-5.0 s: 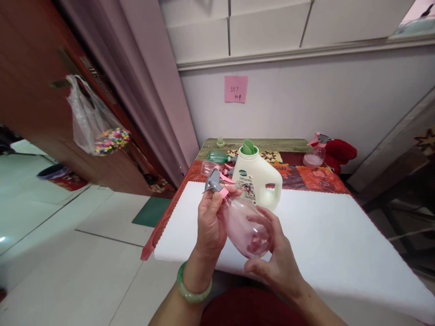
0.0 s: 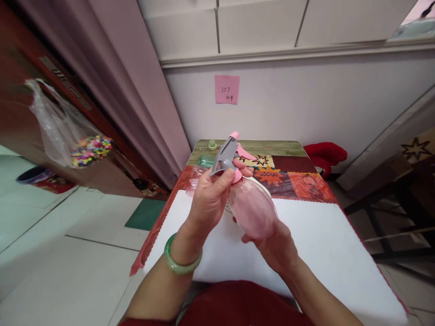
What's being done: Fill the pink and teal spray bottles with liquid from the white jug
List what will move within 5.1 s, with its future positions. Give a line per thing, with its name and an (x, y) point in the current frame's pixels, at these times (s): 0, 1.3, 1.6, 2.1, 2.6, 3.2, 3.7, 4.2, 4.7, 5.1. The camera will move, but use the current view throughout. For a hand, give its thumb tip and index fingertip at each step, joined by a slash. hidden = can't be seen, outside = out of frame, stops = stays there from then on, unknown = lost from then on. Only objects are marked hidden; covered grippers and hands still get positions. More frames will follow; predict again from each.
pink spray bottle: (252, 208) (273, 183) (271, 179) (266, 175) (260, 165) (253, 153) (241, 145) (241, 144) (243, 145) (244, 145)
grey and pink spray head with tube: (228, 156) (131, 174) (137, 178) (139, 182) (135, 184) (137, 186) (140, 185) (146, 182) (150, 180) (153, 179)
left hand: (235, 168)/(241, 166) (126, 173)/(133, 167) (127, 178)/(141, 170) (133, 185)/(143, 174) (131, 188)/(140, 178) (135, 190)/(142, 178) (141, 189)/(144, 179) (147, 186)/(148, 175) (149, 186)/(154, 174) (153, 183)/(158, 171)
right hand: (266, 215)/(251, 198) (270, 202)/(289, 170) (271, 198)/(285, 164) (272, 192)/(278, 154) (268, 179)/(263, 144) (254, 164)/(250, 133) (238, 155)/(232, 130) (236, 155)/(233, 132) (238, 155)/(234, 131) (239, 156)/(236, 131)

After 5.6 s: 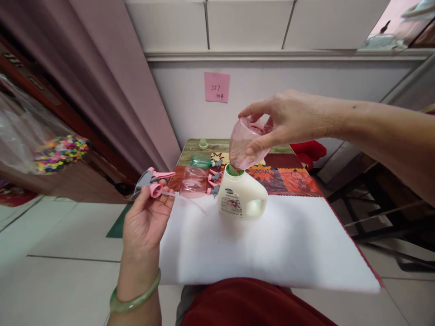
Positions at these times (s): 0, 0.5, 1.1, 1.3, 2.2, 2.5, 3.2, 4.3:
pink spray bottle: (249, 142) (268, 195) (266, 220) (262, 222) (265, 222) (267, 222) (266, 220) (266, 215)
grey and pink spray head with tube: (148, 181) (148, 179) (173, 172) (194, 174) (226, 175) (227, 176) (223, 173) (223, 166)
left hand: (148, 186)/(152, 174) (146, 182)/(150, 171) (174, 176)/(176, 167) (199, 177)/(204, 175) (233, 182)/(235, 183) (238, 184)/(240, 181) (230, 182)/(235, 181) (225, 178)/(239, 175)
right hand: (246, 149)/(240, 127) (282, 214)/(280, 177) (266, 245)/(284, 205) (259, 248)/(284, 209) (256, 244)/(290, 216) (256, 243)/(291, 221) (260, 226)/(267, 243) (250, 229)/(281, 218)

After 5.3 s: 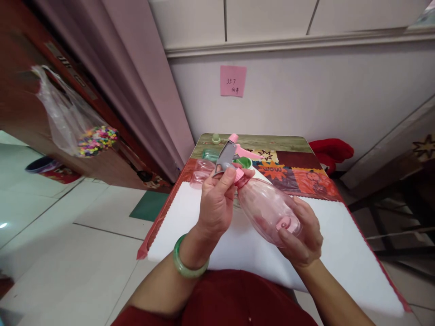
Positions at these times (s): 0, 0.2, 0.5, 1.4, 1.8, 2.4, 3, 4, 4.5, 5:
pink spray bottle: (267, 209) (265, 208) (264, 206) (275, 204) (260, 215) (247, 219) (188, 227) (199, 195) (198, 191) (212, 197)
grey and pink spray head with tube: (228, 155) (226, 154) (221, 152) (231, 155) (233, 156) (215, 155) (191, 193) (218, 197) (219, 195) (220, 193)
white jug with green spout: (254, 175) (254, 175) (254, 175) (254, 175) (254, 175) (254, 175) (254, 175) (254, 175) (254, 175) (244, 195)
left hand: (234, 165)/(241, 168) (231, 164)/(241, 167) (222, 159)/(239, 164) (236, 166)/(249, 165) (233, 170)/(246, 172) (212, 172)/(227, 171) (200, 233)/(189, 210) (199, 204)/(201, 180) (201, 197)/(192, 174) (205, 211)/(180, 195)
right hand: (263, 215)/(273, 230) (262, 214)/(273, 227) (263, 214)/(264, 232) (264, 228)/(291, 190) (278, 196)/(235, 222) (264, 227)/(241, 206) (234, 233)/(232, 231) (244, 237)/(245, 232) (244, 239)/(244, 233) (271, 192)/(272, 188)

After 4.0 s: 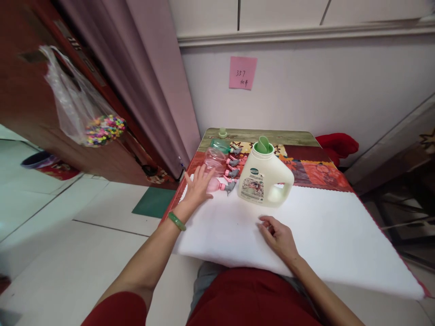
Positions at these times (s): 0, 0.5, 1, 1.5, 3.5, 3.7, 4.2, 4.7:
pink spray bottle: (212, 185) (211, 181) (227, 180) stops
white jug with green spout: (263, 177) (263, 177) (259, 178) (265, 177) (203, 190) (198, 190) (197, 188) (195, 184)
left hand: (210, 194)/(213, 170) (211, 188)/(202, 165) (219, 200)/(195, 183) (238, 216)/(228, 198) (186, 197)/(183, 199) (184, 195)/(183, 192) (183, 184)/(180, 181) (236, 209)/(235, 199)
right hand: (261, 226)/(260, 221) (261, 227)/(260, 222) (289, 177)/(288, 176) (323, 177)/(299, 177) (303, 187)/(300, 191) (301, 187)/(298, 190) (301, 187)/(298, 190) (299, 183)/(291, 192)

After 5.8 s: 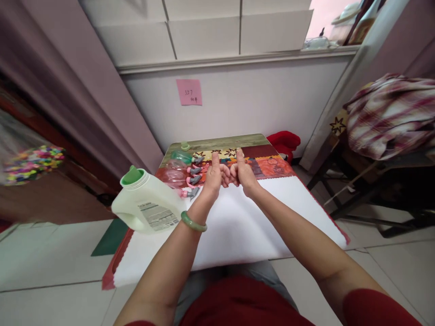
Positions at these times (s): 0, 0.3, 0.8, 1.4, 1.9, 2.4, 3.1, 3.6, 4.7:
left hand: (216, 156)/(230, 177) (227, 201)/(219, 188) unknown
right hand: (242, 153)/(234, 177) (266, 183)/(274, 175) (277, 185)/(287, 175) (274, 177)/(285, 168) (260, 171)/(265, 162) (273, 201)/(280, 187) unknown

